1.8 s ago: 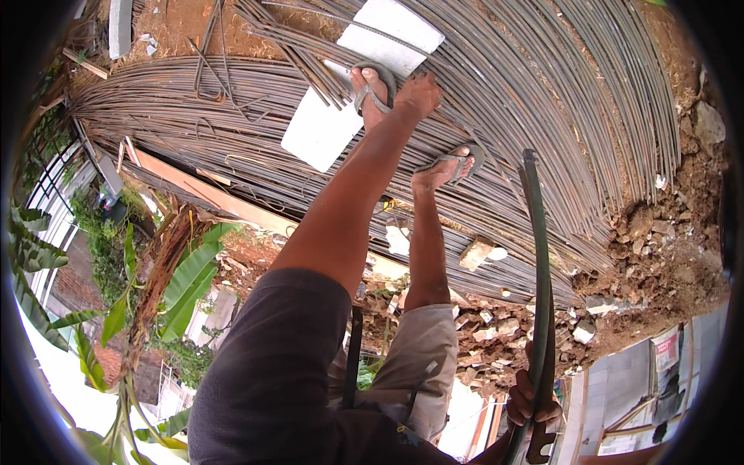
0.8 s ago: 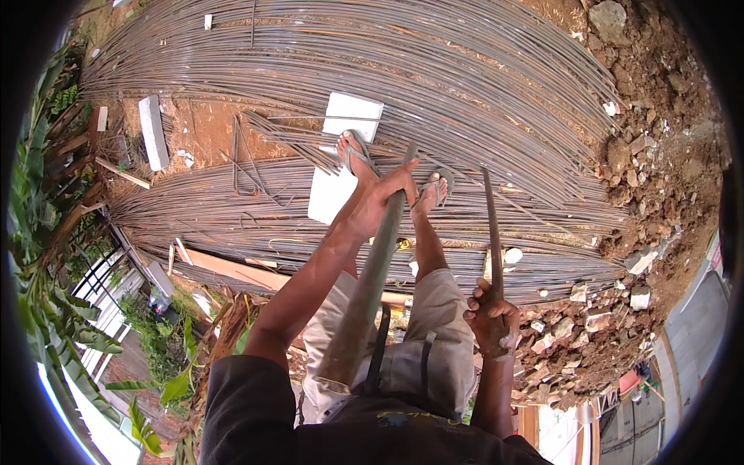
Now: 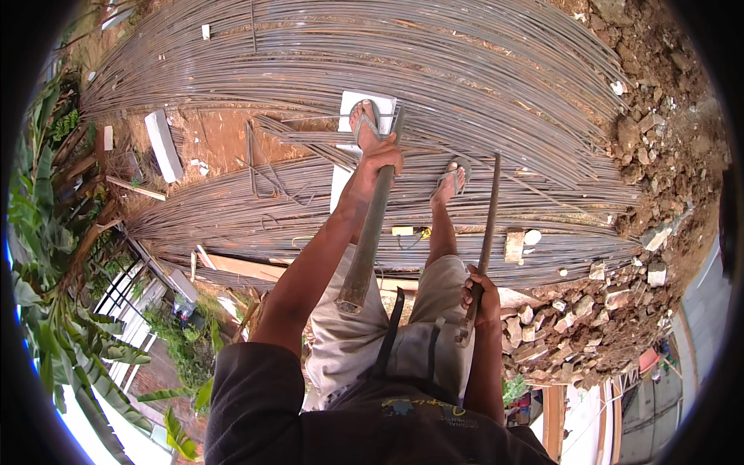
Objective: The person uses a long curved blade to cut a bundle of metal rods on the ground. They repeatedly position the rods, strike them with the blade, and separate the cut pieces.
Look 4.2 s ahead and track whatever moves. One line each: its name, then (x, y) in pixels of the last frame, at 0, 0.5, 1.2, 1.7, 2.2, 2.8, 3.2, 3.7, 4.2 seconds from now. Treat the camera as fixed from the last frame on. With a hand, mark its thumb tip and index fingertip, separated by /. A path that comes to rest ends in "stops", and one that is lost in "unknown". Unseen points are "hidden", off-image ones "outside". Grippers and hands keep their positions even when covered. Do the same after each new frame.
gray metal pipe lever: (377, 212) (374, 208) (385, 176) (442, 154) (457, 149) (454, 147) (442, 146) (441, 147) (441, 138)
rusty rebar bending bar: (486, 248) (487, 243) (477, 198) (538, 166) (575, 152) (558, 149) (517, 141) (496, 139) (519, 146)
left hand: (400, 170)/(393, 173) (389, 168)/(387, 169) (414, 211)/(398, 199) (487, 188)/(465, 186) (496, 211)/(476, 204) (489, 215)/(475, 213) (489, 219)/(478, 219) (498, 213)/(488, 217) (504, 206)/(491, 198)
right hand: (476, 275)/(469, 267) (476, 272)/(475, 260) (489, 237)/(483, 222) (553, 170)/(551, 176) (622, 156)/(616, 171) (608, 147)/(606, 160) (578, 139)/(573, 141) (553, 137)/(552, 141) (583, 149)/(580, 153)

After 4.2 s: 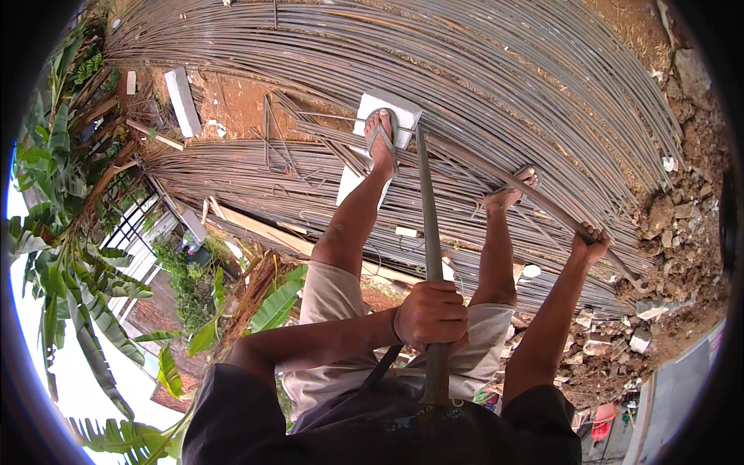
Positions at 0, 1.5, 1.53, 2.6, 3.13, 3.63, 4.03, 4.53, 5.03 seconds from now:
gray metal pipe lever: (432, 238) (461, 262) (450, 258) (447, 269) (456, 300) (439, 287) (434, 262) (388, 283) (397, 302)
rusty rebar bending bar: (541, 201) (562, 236) (550, 231) (501, 317) (497, 334) (468, 359) (409, 315) (393, 331) (380, 344)
left hand: (463, 335)/(452, 329) (493, 370)/(504, 367) (492, 364)/(504, 360) (491, 346)/(500, 340) (487, 347)/(479, 344) (459, 362)/(465, 358) (471, 367)/(484, 362) (432, 375)/(442, 367) (379, 424)/(383, 403)
right hand: (605, 231)/(600, 235) (641, 340)/(643, 318) (637, 335)/(639, 313) (547, 380)/(532, 356) (512, 379)/(506, 384) (474, 390)/(471, 399) (422, 398)/(412, 403) (430, 386)/(419, 369) (427, 365)/(421, 351)

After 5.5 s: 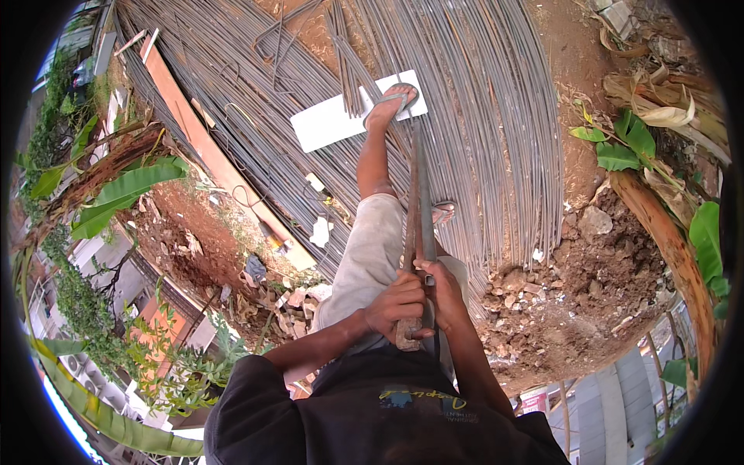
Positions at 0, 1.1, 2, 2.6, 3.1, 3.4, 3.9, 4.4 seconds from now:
gray metal pipe lever: (427, 221) (433, 126) (451, 114) (517, 258) (502, 311) (474, 266) (428, 201) (447, 212)
rusty rebar bending bar: (410, 232) (420, 95) (396, 32) (400, 180) (334, 313) (372, 292) (488, 221) (484, 220)
left hand: (429, 332)/(415, 316) outside outside (391, 136)/(370, 155) (336, 316)/(302, 318) (434, 402)/(428, 395) (433, 176)/(442, 148) (424, 113)/(403, 103)
right hand: (433, 261)/(418, 261) (441, 105)/(434, 124) (475, 134)/(474, 150) (520, 290)/(522, 296) (512, 313)/(511, 318) (458, 319)/(468, 303) (489, 242)/(491, 243) (524, 288)/(528, 276)

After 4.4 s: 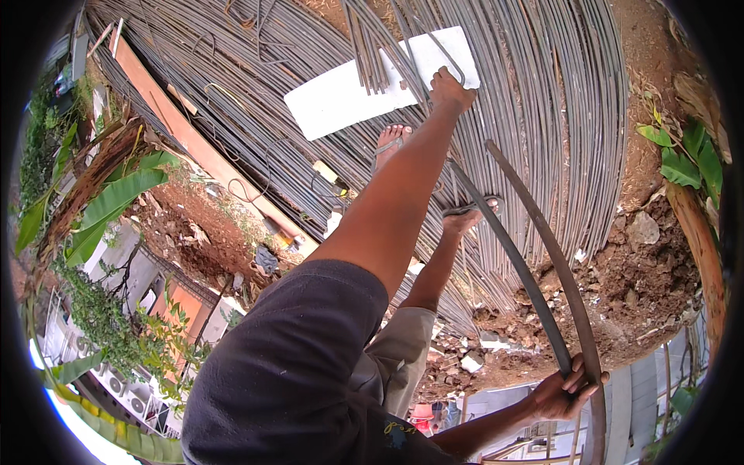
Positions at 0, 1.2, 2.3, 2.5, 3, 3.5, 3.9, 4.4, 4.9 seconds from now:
gray metal pipe lever: (517, 258) (556, 245) (555, 258) (555, 260) (556, 268) (552, 265) (554, 264) (556, 272) (558, 281)
rusty rebar bending bar: (566, 279) (605, 286) (588, 277) (592, 276) (580, 300) (582, 293) (581, 291) (581, 307) (586, 332)
short steel rebar piece: hidden hidden (401, 78) (393, 83) (427, 85) (449, 81) (430, 48) stops
small bunch of short steel rods: (401, 64) (401, 64) (393, 84) (385, 86) (414, 77) (417, 79) (415, 78) (393, 73) (411, 83)
left hand: (475, 89)/(443, 72) (342, 107)/(339, 111) (405, 152)/(407, 148) (387, 155)/(394, 149) (447, 151)/(449, 147) (480, 143)/(491, 143) (437, 133)/(453, 124) (396, 130)/(396, 127) (542, 277)/(556, 262)
right hand: (597, 386)/(604, 372) (606, 337)/(607, 330) (596, 360)/(601, 352) (593, 360)/(597, 356) (590, 360)/(596, 355) (584, 360)/(591, 360) (586, 361)/(595, 357) (585, 361)/(594, 353) (582, 354)/(584, 339)

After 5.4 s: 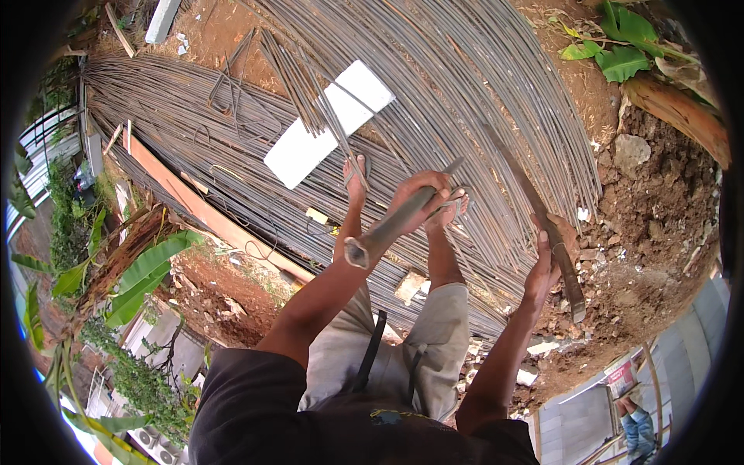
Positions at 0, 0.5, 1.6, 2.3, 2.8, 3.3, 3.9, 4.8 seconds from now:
gray metal pipe lever: (407, 210) (272, 170) (309, 167) (411, 198) (395, 187) (403, 177) (430, 199) (428, 190)
rusty rebar bending bar: (546, 223) (516, 227) (498, 239) (499, 245) (478, 245) (477, 243) (476, 235) (465, 212)
left hand: (450, 196)/(446, 196) (319, 131)/(320, 150) (361, 135)/(355, 148) (441, 189)/(425, 190) (424, 177)/(409, 190) (424, 172)/(408, 185) (445, 200)/(434, 212) (437, 213)/(429, 222)
right hand: (541, 231)/(547, 219) (511, 234)/(515, 227) (492, 260)/(500, 244) (498, 302)/(503, 295) (501, 281)/(500, 295) (497, 276)/(497, 288) (502, 264)/(506, 273) (495, 242)/(501, 249)

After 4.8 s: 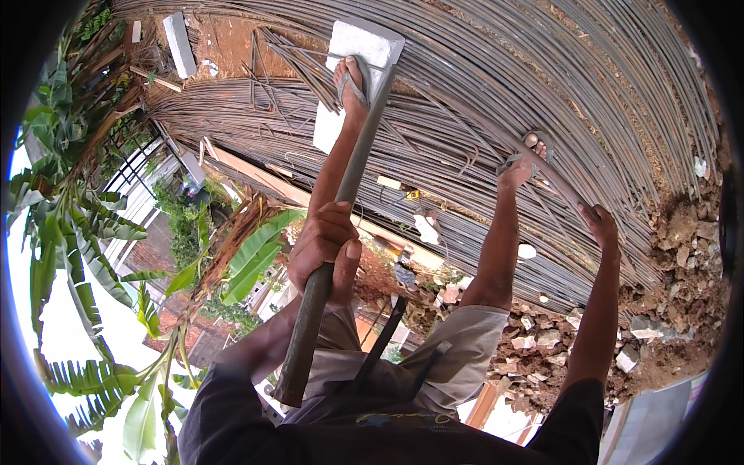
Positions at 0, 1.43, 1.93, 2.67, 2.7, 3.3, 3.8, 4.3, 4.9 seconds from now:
gray metal pipe lever: (342, 209) (344, 199) (342, 203) (328, 220) (333, 218) (304, 228) (241, 243) (266, 212) (297, 174)
rusty rebar bending bar: (541, 165) (516, 132) (512, 135) (519, 189) (519, 193) (482, 225) (482, 243) (463, 278) (279, 266)
left hand: (357, 243)/(348, 256) (350, 338)/(322, 342) (345, 357)/(344, 355) (362, 357)/(349, 348) (369, 355)/(355, 345) (353, 335)/(331, 330) (278, 303)/(249, 307) (346, 303)/(312, 297) (361, 321)/(338, 300)
right hand: (581, 208)/(593, 216) (567, 168)/(580, 182) (559, 169)/(572, 183) (544, 222)/(565, 243) (538, 231)/(559, 250) (526, 331)/(527, 326) (535, 350)/(525, 351) (503, 381)/(488, 368) (291, 375)/(302, 353)

